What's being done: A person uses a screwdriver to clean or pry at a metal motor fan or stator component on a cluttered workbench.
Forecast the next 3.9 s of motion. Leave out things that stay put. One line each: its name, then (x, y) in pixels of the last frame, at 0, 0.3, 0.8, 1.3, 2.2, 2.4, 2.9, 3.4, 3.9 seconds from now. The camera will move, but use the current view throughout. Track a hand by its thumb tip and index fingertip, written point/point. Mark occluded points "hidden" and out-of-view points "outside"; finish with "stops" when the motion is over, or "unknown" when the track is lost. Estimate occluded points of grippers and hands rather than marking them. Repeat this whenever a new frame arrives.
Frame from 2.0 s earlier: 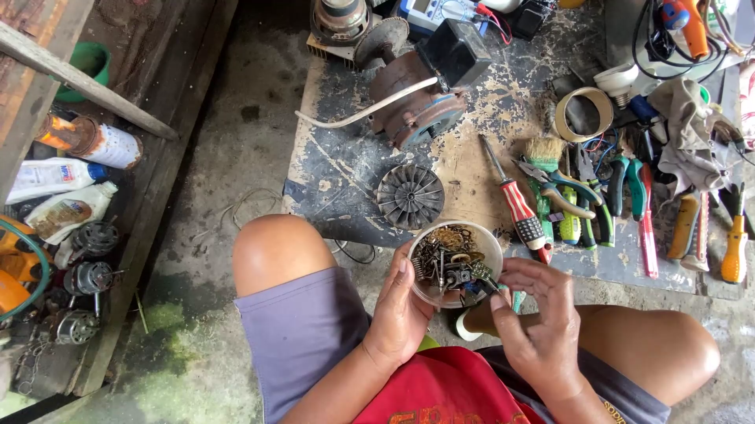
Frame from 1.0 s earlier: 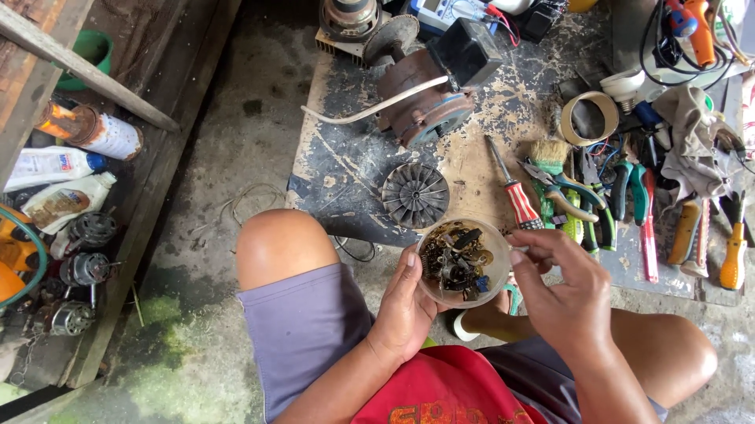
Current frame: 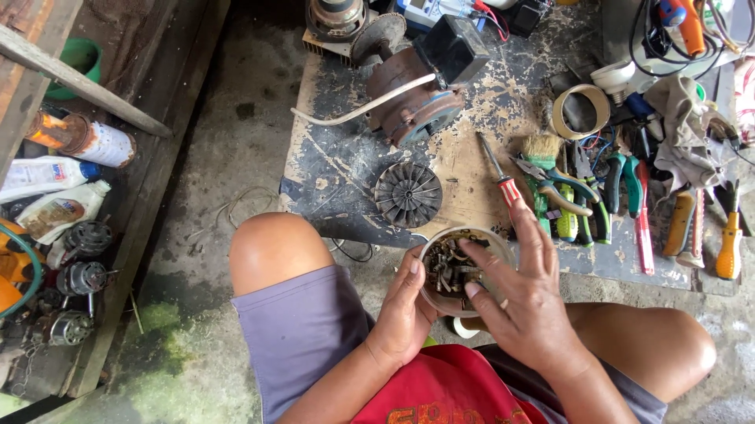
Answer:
left hand: (418, 260)/(437, 248) (422, 261)/(437, 253) (418, 258)/(432, 257) (420, 259)/(437, 258) stops
right hand: (473, 286)/(462, 243) (457, 294)/(444, 268) (464, 257)/(470, 247) (457, 277)/(447, 282) (452, 263)/(462, 270) (461, 269)/(461, 277) (453, 274)/(462, 280) (456, 270)/(466, 274) (449, 269)/(461, 273)

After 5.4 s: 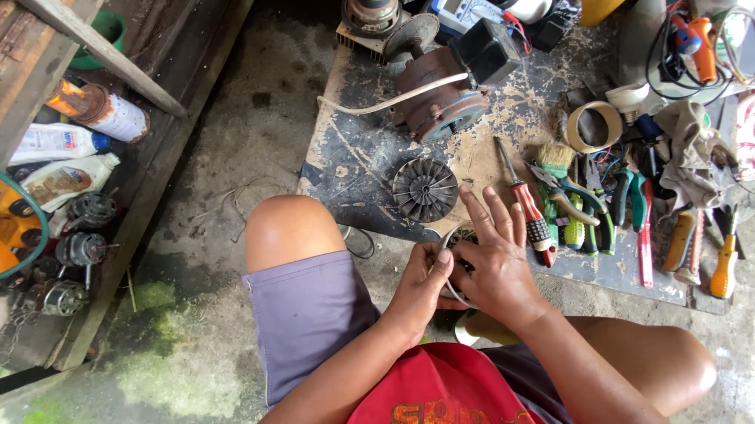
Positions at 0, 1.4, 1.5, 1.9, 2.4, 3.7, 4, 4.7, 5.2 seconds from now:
round plastic tub of small hardware: (477, 264) (471, 251) (472, 249) (473, 251) (473, 253) (478, 255) (479, 253) (478, 255) (476, 238)
left hand: (446, 251)/(446, 253) (429, 239)/(436, 229) (427, 240)/(435, 228) (432, 242)/(438, 230) (435, 243)/(438, 228) (444, 251)/(440, 232) (447, 250)/(442, 231) (451, 250)/(440, 230) (444, 230)/(451, 225)
right hand: (453, 267)/(456, 260) (481, 265)/(478, 257) (484, 266)/(483, 260) (479, 262)/(479, 254) (476, 271)/(461, 264) (478, 272)/(465, 246) (473, 270)/(465, 250) (471, 269)/(469, 258) (519, 235)/(520, 236)

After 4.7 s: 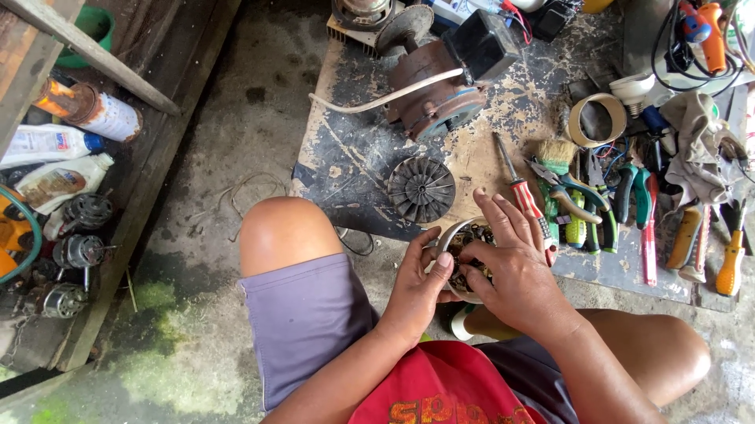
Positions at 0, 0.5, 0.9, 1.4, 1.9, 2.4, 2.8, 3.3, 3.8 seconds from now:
round plastic tub of small hardware: (475, 258) (472, 241) (539, 161) (538, 87) stops
small thin metal pin: hidden (499, 246) (609, 138) (594, 146) (474, 144) (467, 132) (464, 134) stops
left hand: (448, 254)/(437, 232) (439, 234)/(448, 227) (527, 157)/(505, 157) (535, 98)/(508, 108) (449, 130)/(450, 130) (453, 123)/(458, 126) stops
right hand: (468, 272)/(466, 261) (517, 240)/(518, 241) (621, 145)/(626, 128) (600, 143)/(610, 128) (484, 150)/(479, 142) (477, 141)/(473, 135) (467, 139)/(465, 134) (472, 134)/(475, 127) (466, 146)/(471, 140)

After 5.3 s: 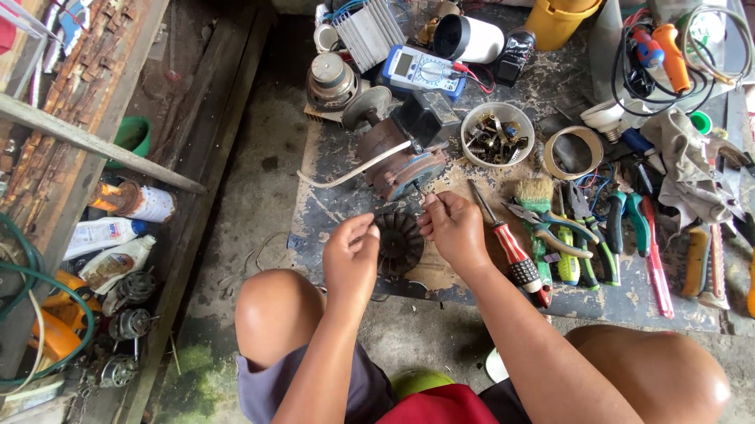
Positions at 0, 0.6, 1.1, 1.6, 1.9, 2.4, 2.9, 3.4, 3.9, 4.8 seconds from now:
black finned motor fan: (393, 243) (395, 242) (400, 253) (407, 264) (404, 266) (400, 260) (433, 287) (438, 300) (439, 299) (418, 298)
small thin metal pin: (421, 194) (434, 208) (433, 268) (421, 273) (422, 274) (463, 245) hidden hidden hidden (458, 245)
left hand: (377, 230)/(372, 214) (412, 271)/(385, 229) (368, 264)/(397, 253) (371, 275)/(404, 263) (367, 274)/(402, 265) (373, 281)/(383, 277) (436, 352)/(414, 298) (446, 363)/(430, 318) (449, 355)/(428, 312) (437, 348)/(411, 303)
right hand: (433, 197)/(423, 211) (440, 214)/(440, 215) (445, 266)/(445, 265) (429, 289)/(432, 289) (428, 289)/(431, 288) (465, 255)/(471, 237) (440, 301)/(436, 285) (442, 311)/(438, 297) (434, 321)/(430, 309) (422, 315)/(421, 309)

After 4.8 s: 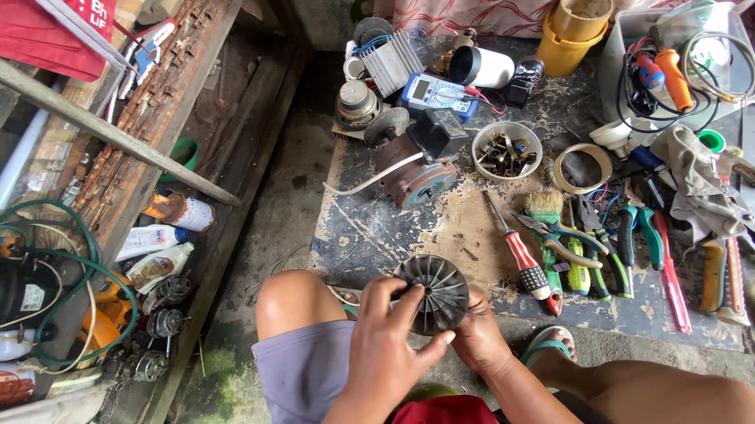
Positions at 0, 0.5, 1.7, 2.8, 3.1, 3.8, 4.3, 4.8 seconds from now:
black finned motor fan: (429, 294) (423, 294) (421, 287) (406, 265) (403, 265) (392, 257) stops
left hand: (444, 335)/(421, 291) (429, 317)/(418, 292) (411, 298)/(414, 289) (407, 279)/(379, 245) (411, 277)/(380, 249) (392, 261)/(373, 245) (396, 265)/(370, 228) (399, 264)/(375, 233)
right hand: (432, 308)/(431, 303) (429, 302)/(427, 303) (427, 299)/(430, 297) (663, 296)/(677, 291) (656, 305)/(667, 301) (633, 279)/(639, 276) stops

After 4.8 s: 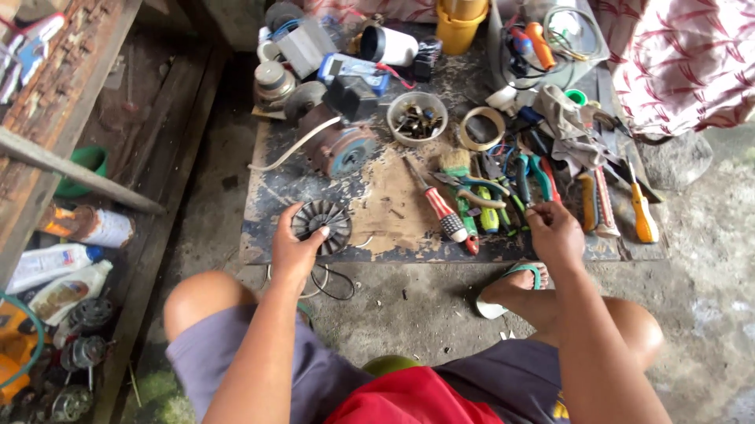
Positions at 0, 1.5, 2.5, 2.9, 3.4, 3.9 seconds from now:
lime green screwdriver: (487, 205) (487, 205) (487, 205) (488, 216) (365, 231) (346, 226)
right hand: (529, 212)/(533, 210) (535, 216)/(538, 206) (502, 225)/(507, 222) (490, 232)/(504, 229) (381, 237)/(371, 232) (355, 226)/(348, 224)

